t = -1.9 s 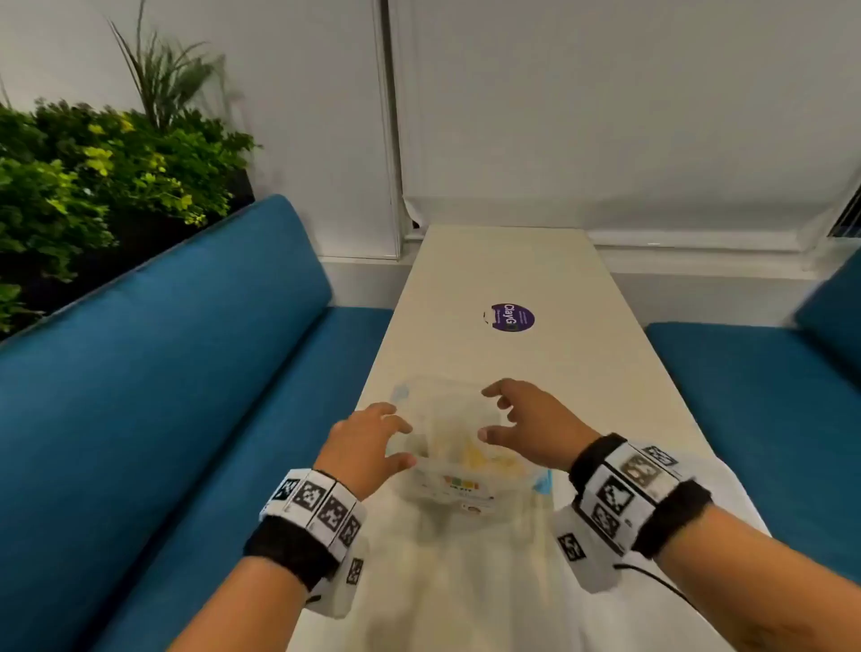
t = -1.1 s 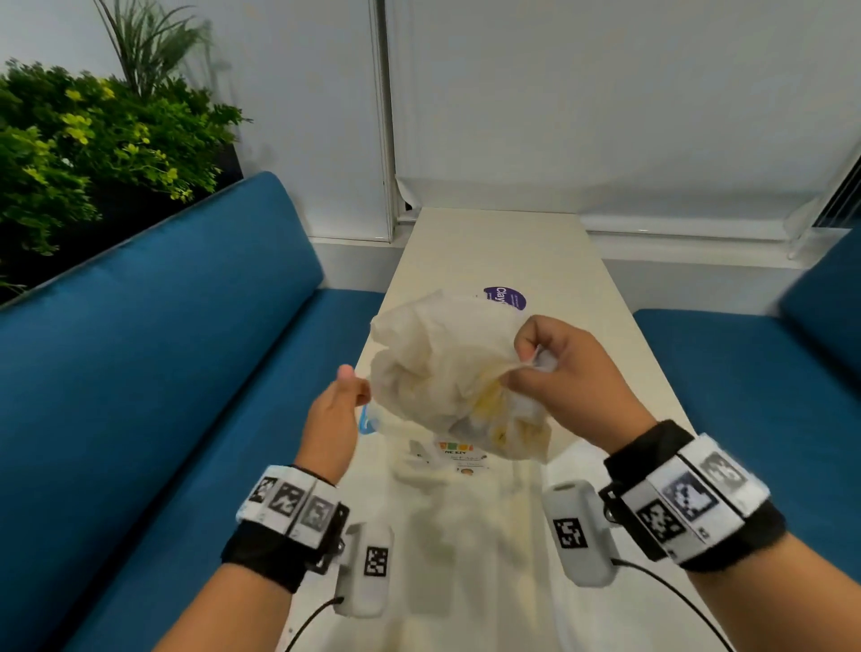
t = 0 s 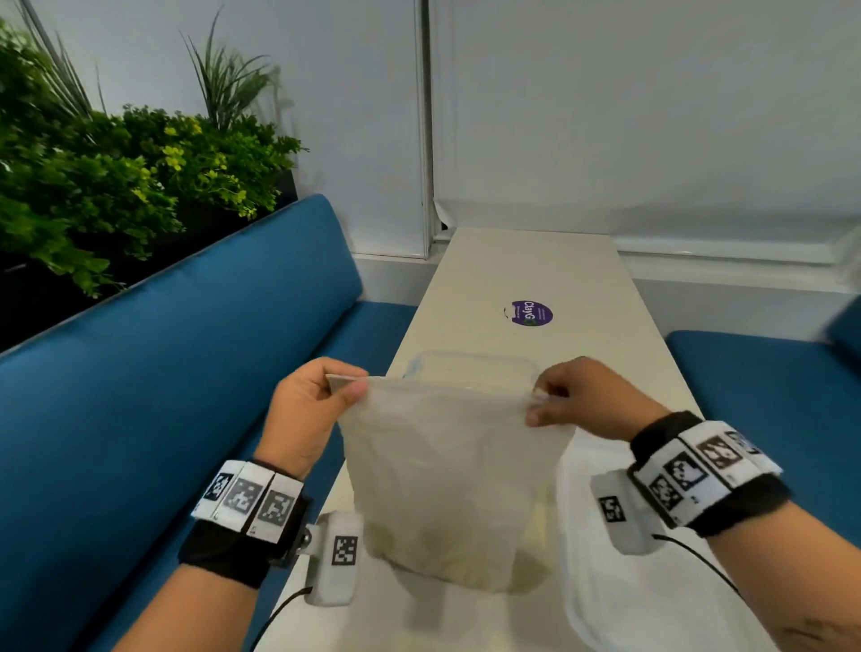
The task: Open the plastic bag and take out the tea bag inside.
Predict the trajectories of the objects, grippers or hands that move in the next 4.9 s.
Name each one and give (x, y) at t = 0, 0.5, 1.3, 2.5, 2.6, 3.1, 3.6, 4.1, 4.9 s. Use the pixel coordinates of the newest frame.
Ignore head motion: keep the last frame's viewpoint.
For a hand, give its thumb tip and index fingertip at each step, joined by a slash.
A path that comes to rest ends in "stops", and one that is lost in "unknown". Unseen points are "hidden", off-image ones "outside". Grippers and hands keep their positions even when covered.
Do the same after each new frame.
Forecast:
translucent plastic bag: (444, 477) (480, 495) (450, 490) (443, 476) (442, 471) (453, 487) (447, 493) (436, 496) (425, 508)
left hand: (364, 385)/(365, 380) (549, 388)/(543, 385) (396, 402)/(388, 409) (392, 450)/(409, 459) (370, 428)/(396, 427) (424, 498)/(424, 487) (420, 482)/(421, 470) (412, 461)/(435, 461) (386, 478)/(395, 484)
right hand: (524, 421)/(544, 414) (543, 404)/(550, 407) (520, 436)/(508, 424) (496, 450)/(483, 438) (498, 464)/(488, 444) (487, 428)/(460, 430) (494, 435)/(472, 434) (475, 477)/(472, 473) (473, 506)/(480, 460)

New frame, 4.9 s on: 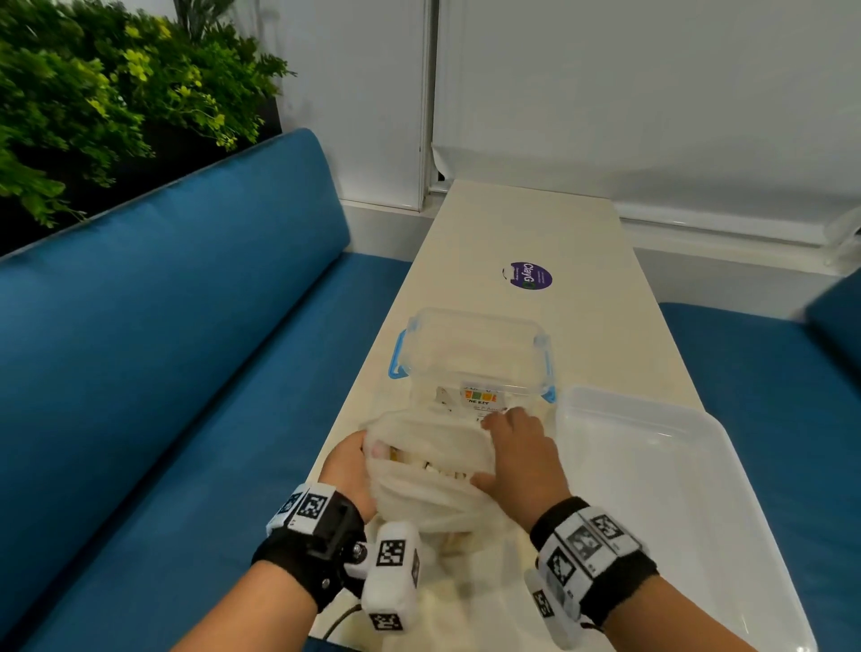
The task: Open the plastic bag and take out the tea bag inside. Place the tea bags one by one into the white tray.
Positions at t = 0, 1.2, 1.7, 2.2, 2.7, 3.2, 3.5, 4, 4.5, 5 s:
translucent plastic bag: (428, 473) (447, 498) (432, 507) (413, 501) (422, 498) (437, 476) stops
bunch of tea bags: hidden hidden hidden hidden (426, 451) (509, 377) (598, 358) (634, 461) (608, 471) (580, 462)
left hand: (384, 440)/(394, 446) (421, 498)/(436, 434) (412, 484)/(426, 428) (389, 466)/(402, 408) (393, 469)/(402, 412) (450, 373)/(452, 364) (513, 375)/(583, 385) (637, 433)/(653, 434) (604, 436)/(610, 442) (602, 438)/(621, 444)
right hand: (473, 471)/(482, 425) (475, 491)/(479, 460) (424, 476)/(434, 446) (425, 460)/(416, 441) (448, 455)/(437, 449) (502, 388)/(502, 364) (583, 370)/(594, 345) (640, 479)/(622, 461) (604, 492)/(600, 450) (621, 458)/(607, 447)

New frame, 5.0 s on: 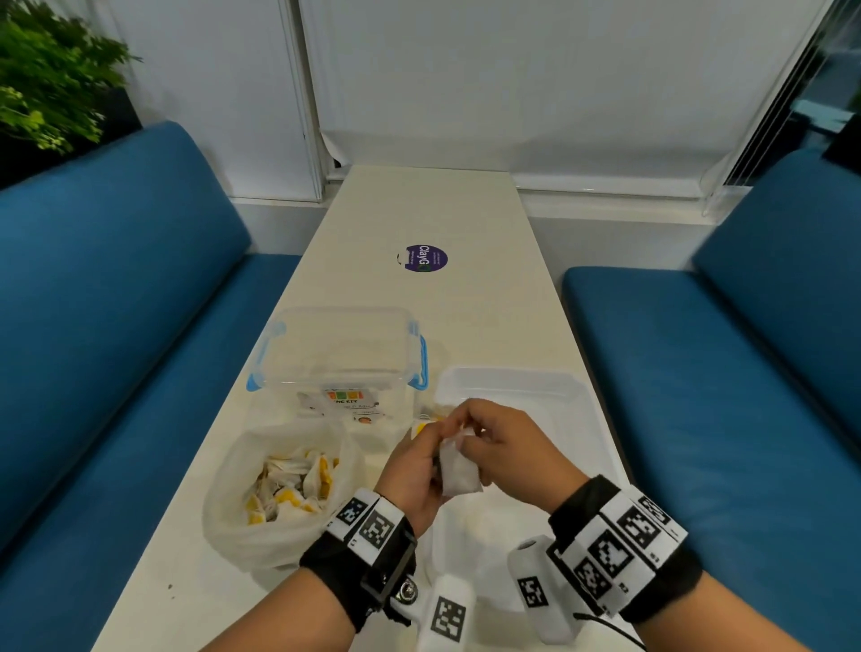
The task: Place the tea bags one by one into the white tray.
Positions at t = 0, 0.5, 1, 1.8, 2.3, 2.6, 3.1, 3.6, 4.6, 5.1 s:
bunch of tea bags: (433, 450) (441, 443) (440, 453) (449, 453) (438, 456) (442, 462) (446, 466) (457, 456) (452, 450) (442, 453)
tea bag with yellow tag: (459, 465) (485, 416) (505, 419) (502, 405) (478, 395) (463, 400) (463, 397) stops
tea bag with yellow tag: hidden hidden hidden hidden hidden hidden hidden hidden (462, 423) (493, 377)
left hand: (453, 421)/(472, 425) (445, 418)/(451, 418) (441, 431)/(446, 432) (453, 435)/(458, 433) (445, 437)/(449, 436) (449, 442)/(454, 440) (452, 445)/(457, 445) (440, 410)/(473, 436) (439, 412)/(466, 426) (431, 421)/(451, 432)
right hand: (463, 441)/(441, 433) (494, 396)/(505, 401) (496, 402)/(503, 404) (499, 379)/(501, 389) (488, 393)/(484, 387) (467, 398)/(467, 394) (471, 399)/(475, 390) (465, 425)/(464, 411) (462, 422)/(473, 419) (499, 373)/(503, 372)

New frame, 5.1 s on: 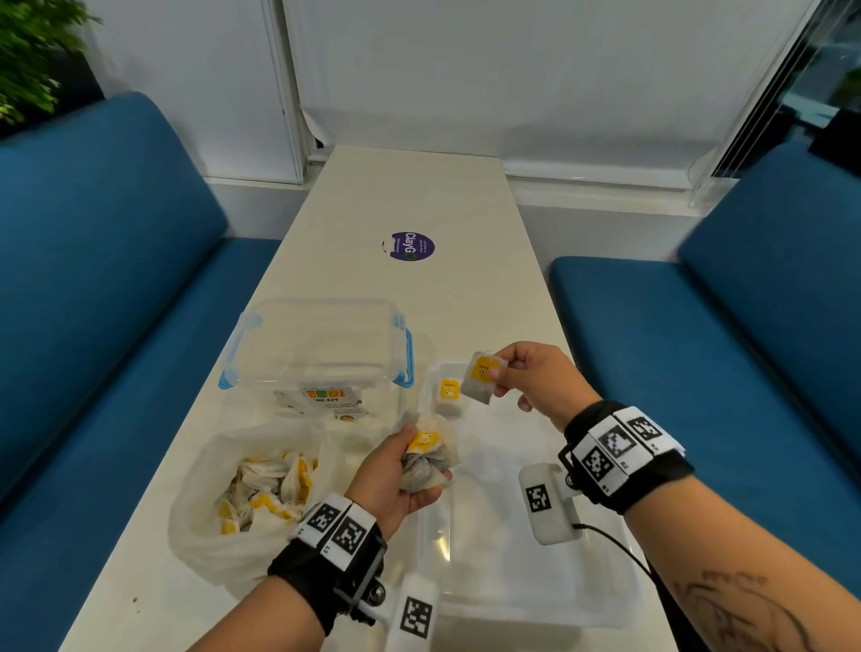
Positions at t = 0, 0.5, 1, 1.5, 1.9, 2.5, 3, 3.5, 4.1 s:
bunch of tea bags: (428, 456) (429, 472) (426, 473) (427, 479) (422, 485) (424, 481) (431, 472) (443, 457) (454, 456)
tea bag with yellow tag: (482, 376) (447, 418) (446, 412) (446, 410) (448, 409) (446, 404) stops
tea bag with yellow tag: hidden hidden hidden hidden hidden hidden hidden (450, 437) (493, 438)
left hand: (416, 422)/(438, 433) (419, 437)/(438, 444) (415, 439)/(436, 448) (418, 442)/(439, 452) (412, 449)/(432, 457) (416, 446)/(436, 454) (421, 434)/(441, 446) (434, 407)/(467, 424) (436, 417)/(466, 434)
right hand: (488, 371)/(492, 371) (457, 413)/(454, 411) (455, 411)/(466, 396) (447, 412)/(455, 405) (455, 393)/(462, 403) (460, 400)/(469, 383) (480, 411)/(468, 406) (438, 461)/(443, 428) (508, 420)/(478, 416)

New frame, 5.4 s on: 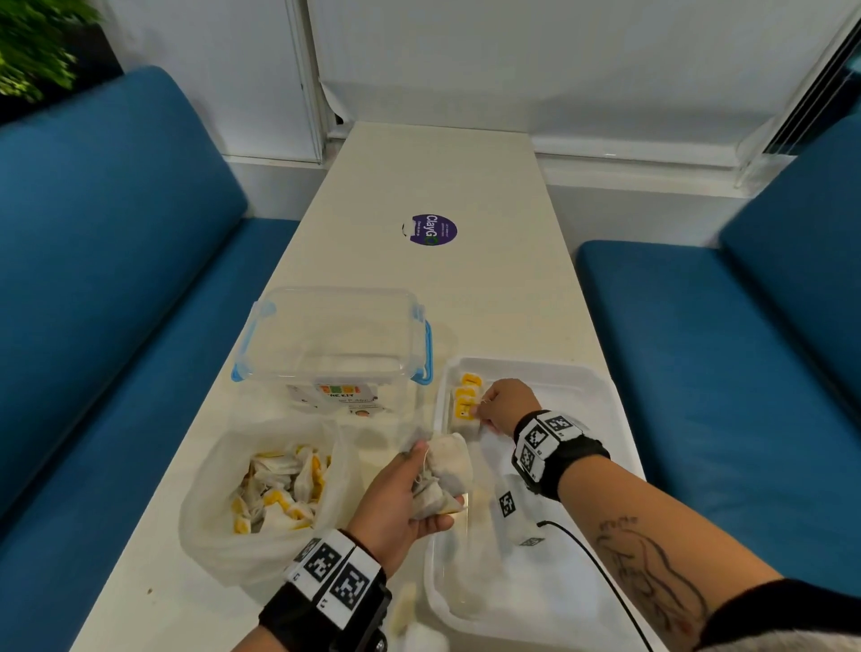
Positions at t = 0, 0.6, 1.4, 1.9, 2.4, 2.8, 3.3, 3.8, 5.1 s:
bunch of tea bags: (441, 477) (454, 464) (454, 478) (431, 475) (426, 481) (425, 482) (435, 478) (464, 494) (440, 486)
tea bag with yellow tag: hidden hidden (485, 470) (510, 435) (475, 459) (460, 432) stops
left hand: (426, 439)/(448, 445) (433, 424)/(461, 437) (452, 432)/(470, 435) (423, 433)/(435, 435) (417, 435)/(435, 447) (413, 441)/(431, 460) (425, 435)/(442, 453) (475, 444)/(496, 473) (448, 449)/(440, 475)
right hand: (470, 412)/(487, 416) (486, 401)/(483, 395) (502, 457)/(476, 446) (520, 421)/(513, 419) (485, 457)/(472, 444) (468, 433)/(470, 419) (473, 421)/(465, 405) (490, 464)/(480, 459) (500, 421)/(510, 421)

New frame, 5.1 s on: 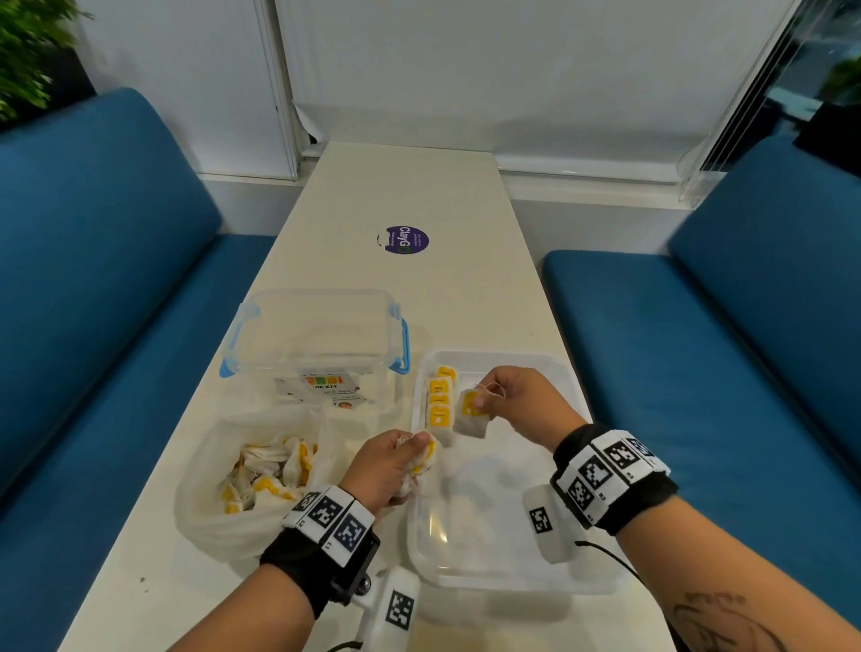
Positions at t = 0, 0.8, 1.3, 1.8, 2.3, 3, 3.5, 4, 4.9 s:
bunch of tea bags: (420, 460) (401, 462) (418, 453) (447, 465) (429, 486) (405, 487) (398, 480) (396, 476) (436, 464)
tea bag with yellow tag: (472, 411) (438, 437) (439, 435) (439, 435) (439, 435) (439, 435) (439, 435) (439, 435) hidden
tea bag with yellow tag: hidden hidden hidden (460, 441) (451, 437) (472, 418) (441, 463) (440, 461) hidden
left hand: (427, 427)/(419, 450) (405, 433)/(409, 448) (416, 420)/(427, 438) (456, 447)/(463, 450) (440, 455)/(453, 454) (413, 457)/(427, 455) (405, 451)/(420, 446) (402, 447)/(417, 443) (444, 423)/(460, 434)
right hand: (471, 400)/(481, 400) (448, 430)/(446, 425) (440, 400)/(453, 400) (473, 421)/(474, 427) (456, 422)/(465, 429) (484, 405)/(490, 407) (449, 450)/(448, 457) (442, 446)/(454, 453) (460, 458)/(437, 434)

